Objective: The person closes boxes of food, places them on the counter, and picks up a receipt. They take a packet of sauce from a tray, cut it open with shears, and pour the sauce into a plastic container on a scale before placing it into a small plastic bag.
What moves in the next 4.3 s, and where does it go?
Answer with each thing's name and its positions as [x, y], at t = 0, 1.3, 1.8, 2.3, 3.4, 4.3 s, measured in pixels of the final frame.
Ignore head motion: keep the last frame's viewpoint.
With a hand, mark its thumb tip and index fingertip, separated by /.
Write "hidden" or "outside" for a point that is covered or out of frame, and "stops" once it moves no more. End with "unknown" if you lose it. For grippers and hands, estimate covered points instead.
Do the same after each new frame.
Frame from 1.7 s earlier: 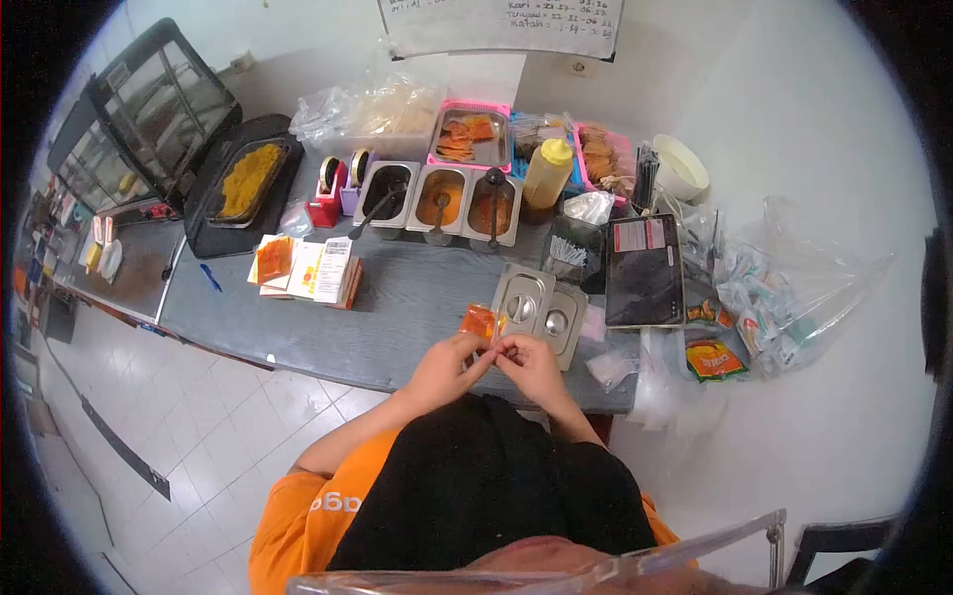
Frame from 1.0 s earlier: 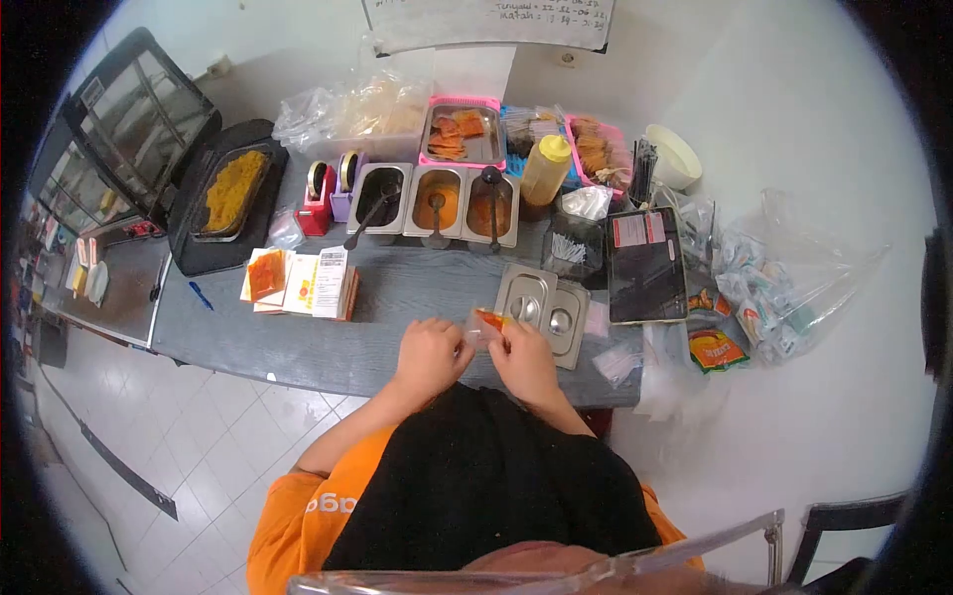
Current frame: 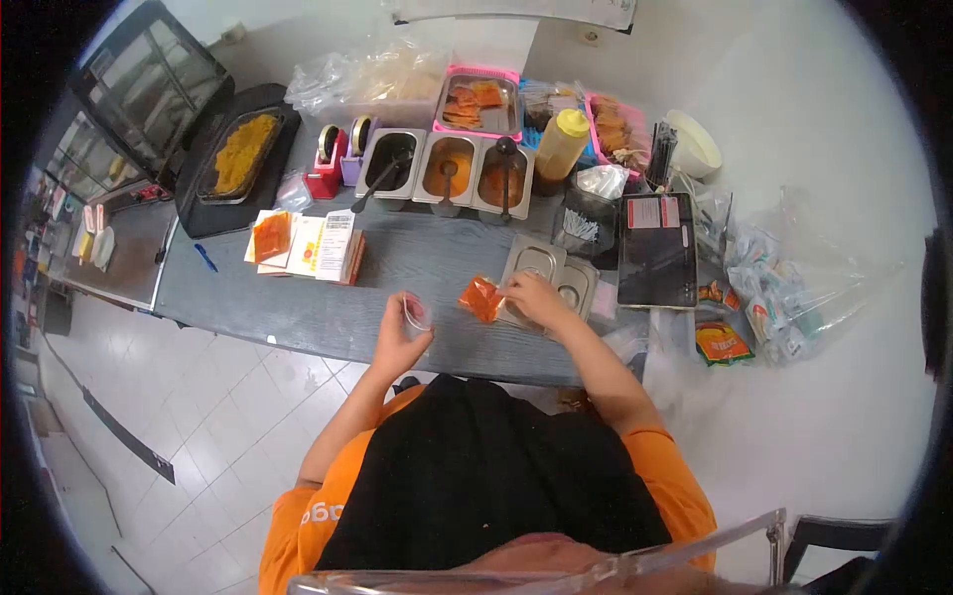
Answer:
orange sauce packet: [481, 299] [459, 295] [442, 292] [426, 281] [430, 283] [434, 289]
small clear zip bag: [415, 315] [420, 297] [427, 297] [431, 290] [433, 288] [436, 301]
left hand: [430, 327]/[416, 302] [441, 310]/[422, 281] [445, 306]/[424, 275] [452, 290]/[428, 262] [449, 286]/[427, 267] [450, 293]/[432, 282]
right hand: [513, 300]/[501, 294] [471, 277]/[462, 265] [462, 313]/[435, 272] [437, 280]/[420, 257] [444, 298]/[429, 252] [455, 305]/[436, 270]

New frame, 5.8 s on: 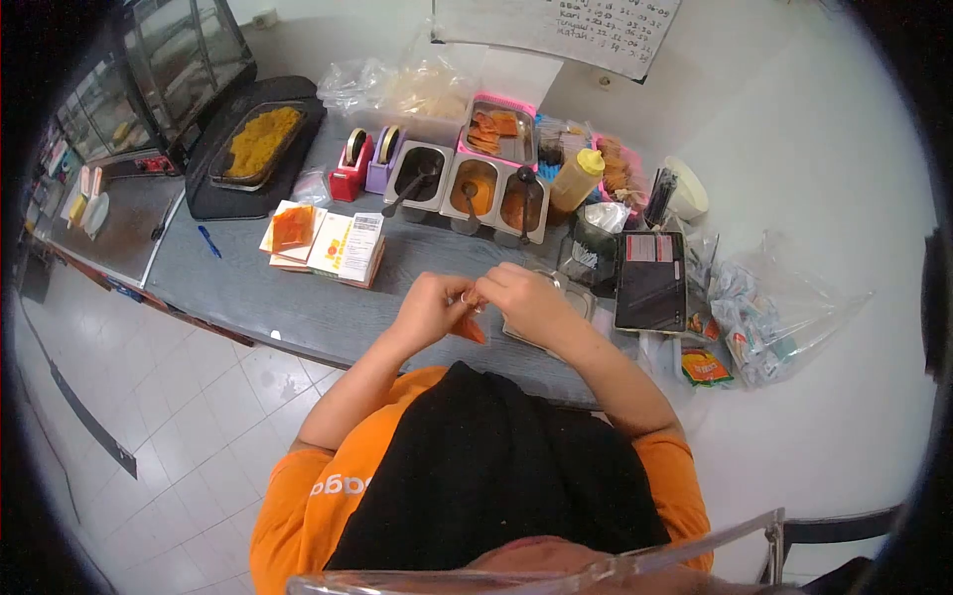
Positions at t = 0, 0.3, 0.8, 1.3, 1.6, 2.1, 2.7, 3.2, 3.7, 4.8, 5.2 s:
orange sauce packet: [471, 297] [473, 289] [478, 274] [494, 285] [503, 288] [489, 295] [488, 291] [478, 277] [486, 284] [476, 283] [531, 309]
small clear zip bag: [468, 324] [467, 318] [463, 310] [469, 294] [470, 300] [468, 315] [467, 314] [459, 306] [461, 312] [461, 315] [506, 328]
left hand: [476, 297]/[477, 298] [476, 298]/[477, 297] [474, 294]/[479, 280] [486, 302]/[485, 274] [482, 308]/[483, 284] [476, 286]/[483, 287] [471, 279]/[472, 277] [463, 270]/[459, 270] [462, 273]/[460, 273] [465, 292]/[461, 273] [519, 311]/[518, 288]
right hand: [492, 305]/[488, 296] [493, 294]/[484, 280] [500, 270]/[497, 261] [503, 273]/[495, 260] [500, 280]/[498, 266] [502, 294]/[502, 291] [483, 294]/[492, 288] [484, 278]/[489, 295] [468, 286]/[465, 288] [477, 300]/[482, 293] [528, 319]/[535, 313]

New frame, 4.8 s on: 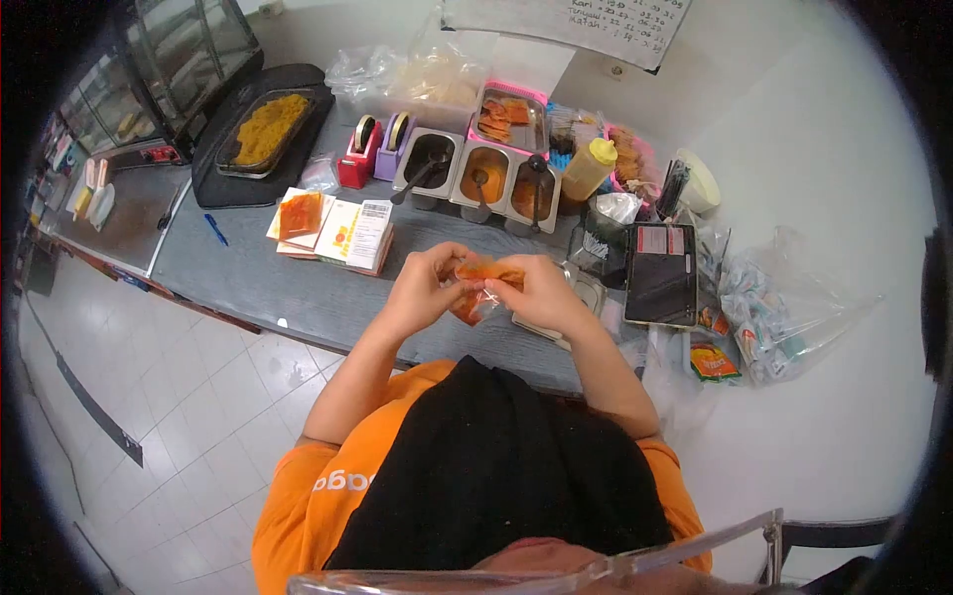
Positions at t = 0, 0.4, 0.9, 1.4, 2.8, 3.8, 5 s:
orange sauce packet: [487, 272] [542, 300] [637, 433] hidden hidden hidden hidden
small clear zip bag: [471, 305] [504, 319] [565, 391] [610, 410] [474, 292] [300, 217] [300, 217]
left hand: [475, 281]/[472, 262] [530, 302]/[529, 278] [604, 404]/[614, 394] [647, 422]/[657, 411] [481, 273]/[479, 272] [375, 282]/[374, 276] [193, 445]/[197, 444]
right hand: [487, 290]/[492, 282] [538, 310]/[546, 304] [637, 434]/[632, 430] [623, 518]/[619, 516] [497, 273]/[510, 279] [446, 202]/[439, 197] [135, 350]/[135, 346]

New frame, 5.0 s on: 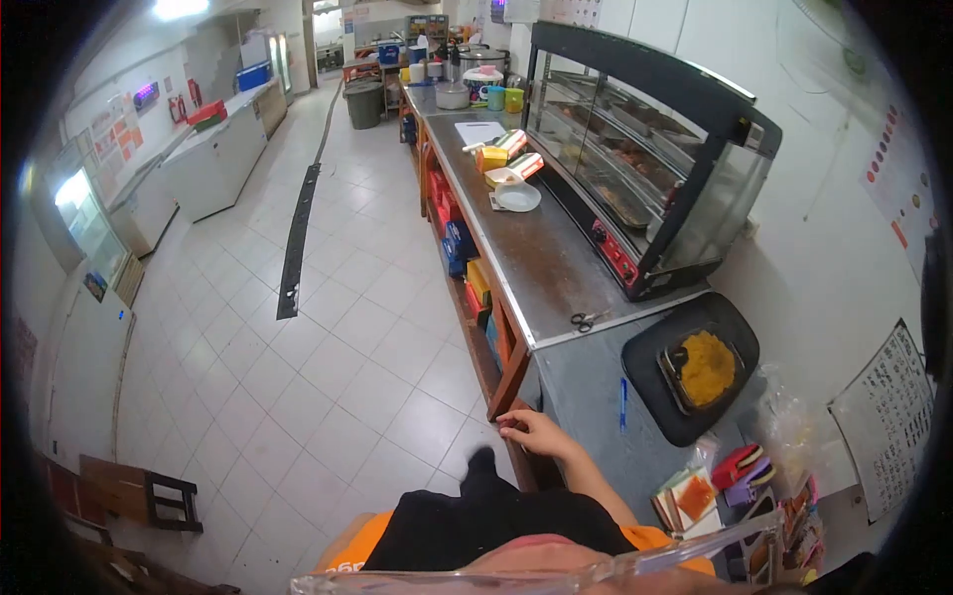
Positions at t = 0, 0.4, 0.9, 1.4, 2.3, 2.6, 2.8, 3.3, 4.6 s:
clear plastic measuring bowl: [517, 196] [517, 196] [517, 194] [540, 234] [385, 497] [411, 522] [470, 555] outside outside
small digital scale: [497, 202] [497, 202] [497, 202] [508, 201] [523, 213] [535, 241] [541, 239] [577, 237] outside
left hand: [398, 476]/[396, 473] [402, 354]/[397, 354] [474, 214]/[476, 198] [492, 204]/[492, 189] [540, 224]/[536, 203] [534, 238]/[528, 218] [538, 248]/[529, 228] [585, 260]/[572, 234] outside/[692, 585]
right hand: [504, 432]/[500, 421] [491, 274]/[492, 271] [502, 211]/[513, 202] [514, 243]/[519, 246] [361, 465]/[357, 469] [375, 497]/[370, 503] [430, 528]/[426, 537] outside outside

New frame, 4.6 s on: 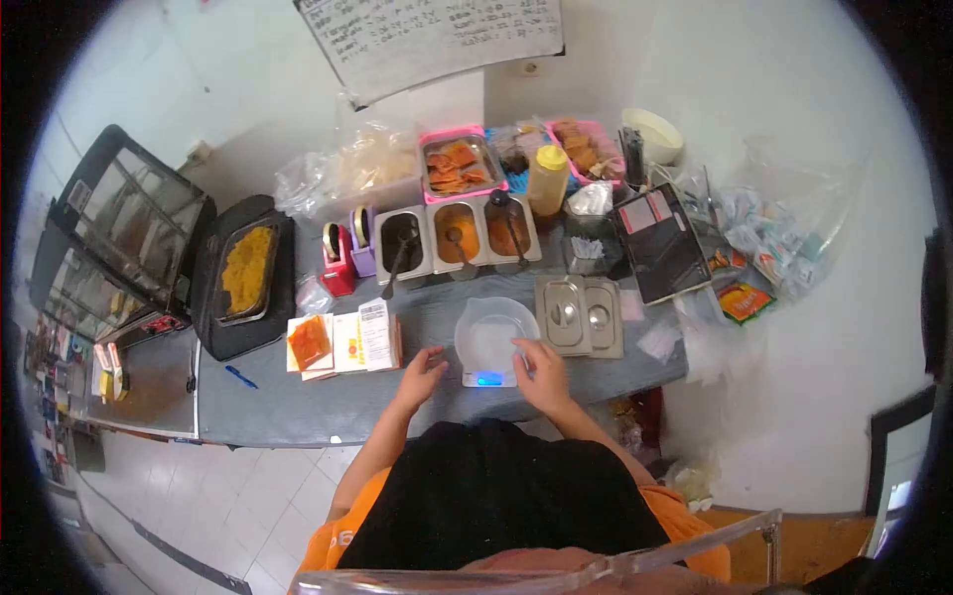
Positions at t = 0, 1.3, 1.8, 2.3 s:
pack of clear zip bags: [313, 295] hidden [309, 299] [396, 311]
left hand: [448, 366]/[441, 348] [324, 277]/[316, 276] [315, 291]/[310, 296] [364, 313]/[361, 320]
right hand: [515, 361]/[516, 341] [452, 388]/[447, 391] [539, 366]/[541, 359] [430, 316]/[427, 284]

